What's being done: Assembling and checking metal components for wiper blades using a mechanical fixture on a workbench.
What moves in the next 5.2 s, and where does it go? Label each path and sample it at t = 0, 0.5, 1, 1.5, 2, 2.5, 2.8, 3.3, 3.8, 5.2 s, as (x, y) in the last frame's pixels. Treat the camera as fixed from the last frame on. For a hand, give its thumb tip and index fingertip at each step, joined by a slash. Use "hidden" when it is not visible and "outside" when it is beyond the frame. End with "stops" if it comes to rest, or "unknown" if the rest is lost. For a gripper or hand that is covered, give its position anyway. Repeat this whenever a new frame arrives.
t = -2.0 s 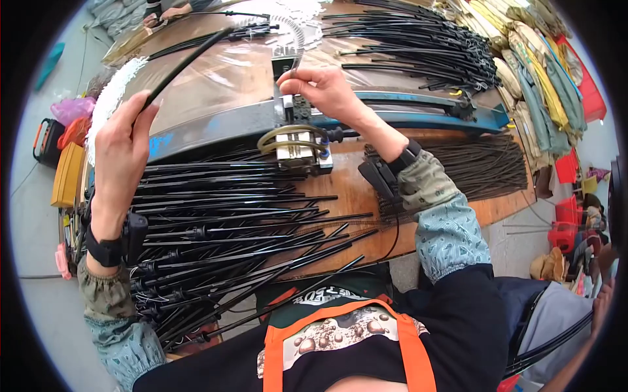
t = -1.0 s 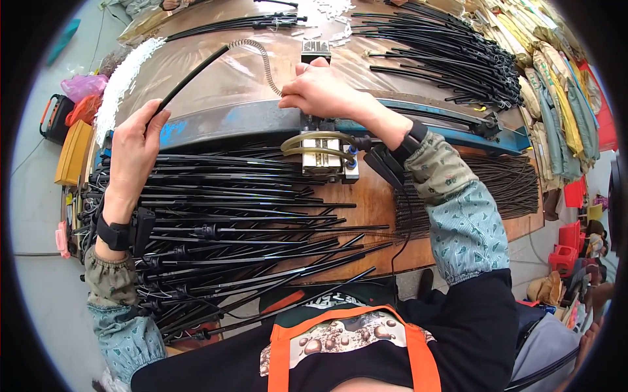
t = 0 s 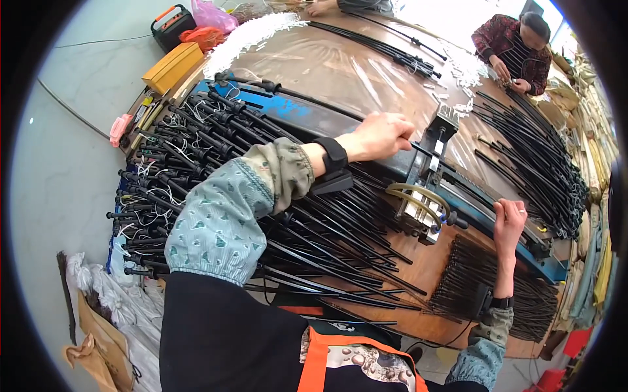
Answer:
black sheathed cable: (353, 116) (359, 119) (350, 122) (328, 80) hidden hidden hidden hidden hidden (366, 79)
left hand: (409, 146)/(400, 139) (408, 147)/(398, 141) (403, 144)/(393, 142) (383, 111)/(386, 105) (356, 252)/(353, 247) (328, 322)/(326, 320) (339, 322)/(361, 310) (342, 336)/(361, 329) (253, 346)/(253, 333) (407, 285)/(429, 282)
right hand: (497, 203)/(500, 205) (496, 208)/(501, 197) (452, 229)/(456, 217) (450, 242)/(456, 237) (464, 242)/(468, 235) (463, 253)/(465, 244) (467, 258)/(468, 249) (468, 257)/(466, 250) (462, 255)/(461, 247) (465, 269)/(463, 264)

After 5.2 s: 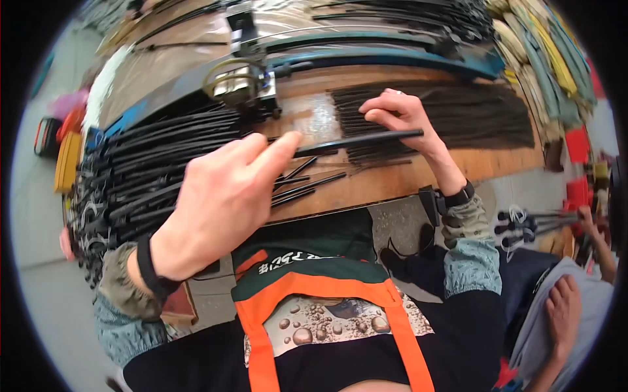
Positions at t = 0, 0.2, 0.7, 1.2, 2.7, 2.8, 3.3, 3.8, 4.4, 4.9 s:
black sheathed cable: (255, 162) (249, 128) (251, 114) (277, 76) (186, 122) (190, 121) (182, 109) (146, 88) (116, 119) (132, 114)
long thin coil spring: hidden (409, 100) (414, 114) (455, 88) (356, 78) (352, 80) (357, 70) (296, 23) (205, 13) (262, 38)
left hand: (272, 156)/(292, 134) (276, 123)/(293, 101) (300, 109)/(311, 97) (339, 71)/(343, 63) (215, 109)/(224, 91) (214, 113)/(222, 96) (199, 111)/(208, 91) (144, 86)/(144, 73) (106, 111)/(104, 104) (141, 96)/(141, 90)
right hand: (374, 110)/(369, 107) (385, 107)/(379, 105) (376, 111)/(374, 87) (418, 83)/(422, 58) (326, 72)/(326, 73) (320, 73)/(320, 74) (332, 77)/(330, 55) (324, 45)/(321, 32) (227, 42)/(227, 41) (297, 31)/(302, 29)

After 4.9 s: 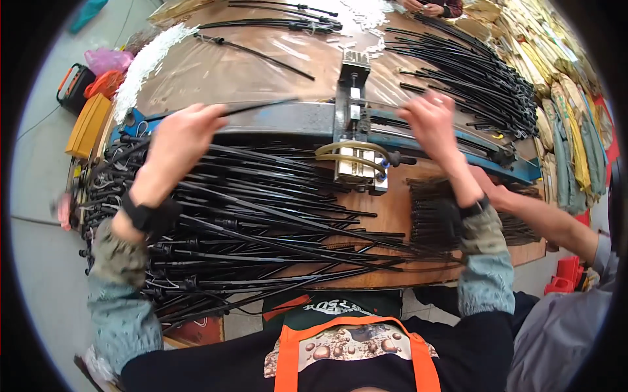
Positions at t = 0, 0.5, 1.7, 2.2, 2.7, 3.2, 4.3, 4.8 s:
black sheathed cable: (186, 120) (269, 98) (256, 106) (249, 79) (244, 54) stops
black sheathed cable: hidden hidden hidden hidden (327, 229) (364, 183) (193, 76) (187, 92)
long thin coil spring: (363, 100) (408, 117) hidden hidden hidden hidden hidden hidden
long thin coil spring: hidden hidden hidden (409, 259) (430, 231) (462, 223) (440, 41) (405, 36)
left hand: (220, 116)/(219, 106) (323, 107)/(311, 105) (314, 105)/(307, 106) (278, 94)/(282, 88) (354, 233)/(376, 217) (375, 195)/(406, 188) (196, 82)/(195, 64) (191, 98)/(189, 82)
right hand: (401, 110)/(405, 110) (448, 128)/(452, 131) (406, 170)/(404, 158) (385, 273)/(390, 262) (419, 228)/(426, 215) (447, 234)/(456, 217) (375, 78)/(367, 82) (358, 64)/(349, 64)

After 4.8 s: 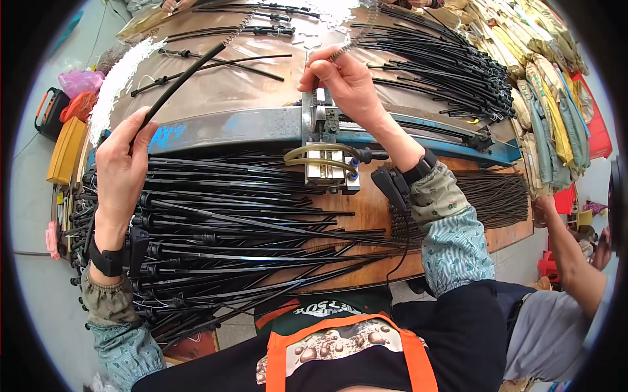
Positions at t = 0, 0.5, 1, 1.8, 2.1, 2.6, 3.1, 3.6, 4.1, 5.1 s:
black sheathed cable: (145, 120) (143, 127) (136, 122) (166, 165) (159, 157) (157, 154) (156, 138) (139, 117) (204, 103) (206, 113)
long thin coil spring: (363, 27) (339, 31) (241, 35) (376, 105) (380, 99) (377, 76) (374, 78) (360, 95) (393, 117) (391, 111)
left hand: (150, 125)/(147, 109) (150, 131)/(146, 116) (138, 130)/(135, 115) (219, 140)/(219, 131) (218, 131)/(215, 123) (230, 108)/(228, 101) (208, 108)/(216, 96) (194, 97)/(201, 80) (245, 109)/(252, 97) (290, 109)/(282, 108)
right hand: (315, 64)/(306, 66) (305, 70)/(301, 71) (287, 100)/(288, 96) (441, 121)/(442, 122) (441, 118)/(442, 120) (424, 113)/(427, 115) (422, 116)/(424, 116) (419, 117)/(422, 117) (450, 126)/(451, 125) (457, 127)/(458, 126)

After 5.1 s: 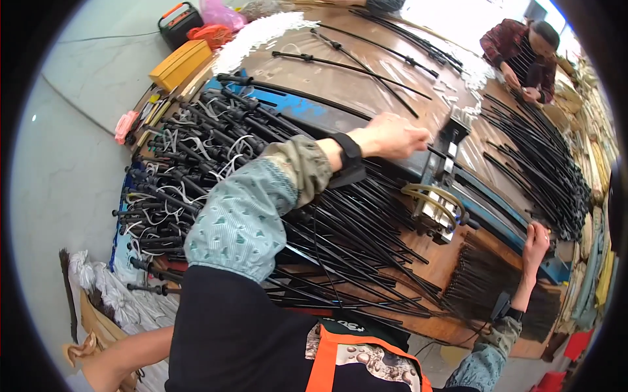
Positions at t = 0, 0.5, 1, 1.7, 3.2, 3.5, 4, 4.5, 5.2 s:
black sheathed cable: (348, 110) (320, 82) (308, 85) (360, 113) (376, 109) (368, 99) stops
black sheathed cable: hidden hidden hidden hidden hidden hidden (386, 262) (393, 235) (406, 208)
long thin coil spring: (486, 186) (460, 162) (455, 169) (473, 176) hidden hidden hidden hidden hidden
long thin coil spring: hidden hidden hidden hidden hidden (428, 298) (467, 309) (488, 294) (517, 274)
left hand: (416, 145)/(409, 140) (368, 100)/(362, 98) (356, 109)/(349, 103) (423, 145)/(413, 139) (408, 127)/(410, 124) (384, 156)/(387, 153) (397, 274)/(419, 271) (427, 262)/(438, 257) (472, 268)/(473, 262)
right hand: (531, 223)/(532, 223) (498, 197)/(500, 197) (492, 193)/(496, 195) (498, 196)/(500, 197) (450, 243)/(459, 238) (406, 302)/(413, 297) (447, 293)/(459, 284) (483, 292)/(482, 283) (523, 291)/(525, 282)

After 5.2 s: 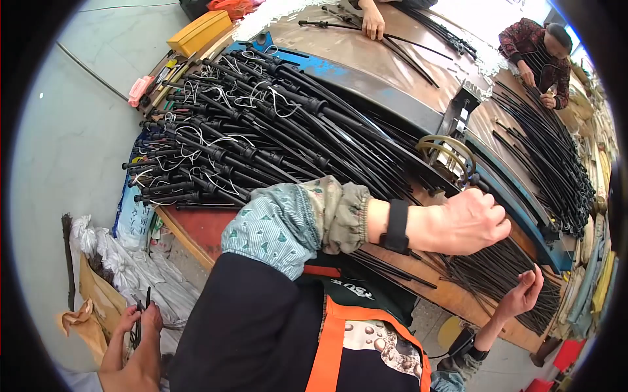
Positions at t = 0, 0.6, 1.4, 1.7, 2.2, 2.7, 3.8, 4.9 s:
black sheathed cable: (422, 165) (422, 185) outside (365, 99) (373, 133) (371, 53) (379, 78) (394, 84)
long thin coil spring: (525, 255) (553, 256) (504, 112) (489, 204) (472, 213) (488, 127) (494, 158) hidden
left hand: (485, 231)/(486, 226) (507, 237)/(506, 232) outside (368, 106)/(380, 98) (366, 135)/(383, 129) (365, 59)/(378, 49) (401, 93)/(404, 87) (426, 107)/(419, 103)
right hand: (530, 273)/(532, 264) (543, 277)/(547, 264) (497, 169)/(493, 164) (504, 170)/(509, 154) (455, 184)/(465, 174) (493, 172)/(498, 163) (521, 183)/(522, 181) (499, 187)/(502, 172)

